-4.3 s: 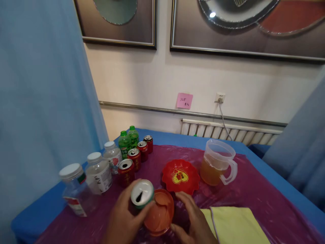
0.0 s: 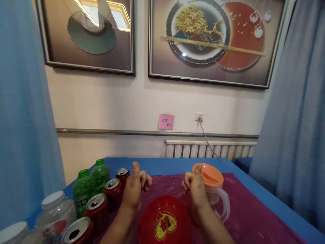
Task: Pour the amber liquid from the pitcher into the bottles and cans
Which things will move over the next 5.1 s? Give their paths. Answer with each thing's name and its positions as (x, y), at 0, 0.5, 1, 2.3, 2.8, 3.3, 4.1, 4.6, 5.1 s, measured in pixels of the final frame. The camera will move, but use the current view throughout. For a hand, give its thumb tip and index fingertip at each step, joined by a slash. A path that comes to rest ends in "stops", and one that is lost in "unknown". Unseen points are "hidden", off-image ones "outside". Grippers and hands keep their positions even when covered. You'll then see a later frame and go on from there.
green drink can: outside outside outside hidden hidden hidden (176, 206) (170, 206) (164, 203)
left hand: (137, 163)/(142, 188) (155, 168)/(157, 185) (160, 238)/(159, 239) unknown
right hand: (201, 166)/(188, 188) (189, 167)/(180, 194) outside outside outside outside/(188, 232) (174, 213)/(178, 194) (171, 218)/(175, 192) (227, 202)/(230, 200)

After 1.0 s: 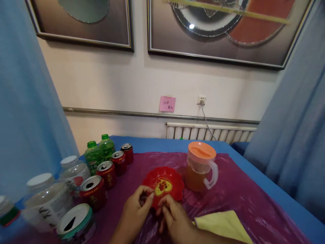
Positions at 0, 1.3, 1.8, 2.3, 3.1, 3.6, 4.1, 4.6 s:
green drink can: (77, 226) hidden hidden hidden (169, 172) (164, 172) (159, 171) (160, 172)
clear plastic pitcher: (199, 170) (199, 170) (199, 170) (199, 170) (199, 170) (199, 170) (199, 170) (206, 169)
folded yellow cloth: (224, 226) outside (225, 240) (192, 215) stops
right hand: (160, 203)/(159, 209) outside/(242, 234) (250, 222)/(253, 216) (178, 200)/(177, 189) (167, 178)/(172, 164) (165, 181)/(170, 163) (213, 172)/(217, 171) (226, 155)/(227, 167)

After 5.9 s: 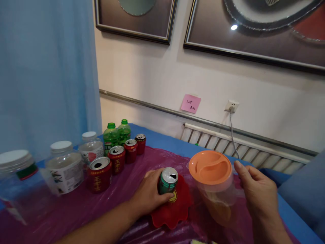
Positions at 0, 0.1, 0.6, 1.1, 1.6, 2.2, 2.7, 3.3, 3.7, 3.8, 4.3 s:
green drink can: (168, 181) (168, 182) (169, 185) (170, 188) (170, 188) (170, 190) (171, 192) stops
orange pitcher lid: (210, 168) (209, 169) (204, 174) (203, 177) (201, 180) (200, 182) (198, 183) (198, 184) stops
clear plastic pitcher: (216, 194) (215, 195) (214, 201) (216, 205) (217, 208) (217, 210) (216, 212) stops
left hand: (170, 195)/(169, 172) (170, 197)/(170, 173) (171, 201)/(172, 177) (174, 205)/(175, 183) (173, 205)/(174, 184) (172, 207)/(173, 186) (172, 211)/(174, 188) (173, 215)/(174, 188) stops
right hand: (234, 162)/(241, 181) (232, 163)/(240, 182) (226, 166)/(236, 185) (225, 169)/(234, 186) (221, 171)/(232, 186) (220, 173)/(229, 187) (218, 174)/(227, 187) (217, 176)/(227, 189) (217, 177)/(223, 184) (217, 178)/(224, 185) (218, 178)/(224, 187)

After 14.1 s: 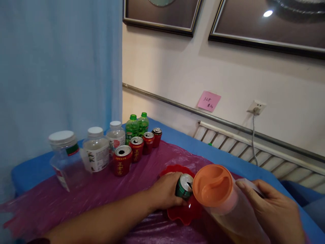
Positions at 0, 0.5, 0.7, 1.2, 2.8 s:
right hand: (238, 182)/(242, 192) (238, 183)/(245, 195) (240, 183)/(247, 196) (239, 184)/(246, 196) (240, 184)/(248, 198)

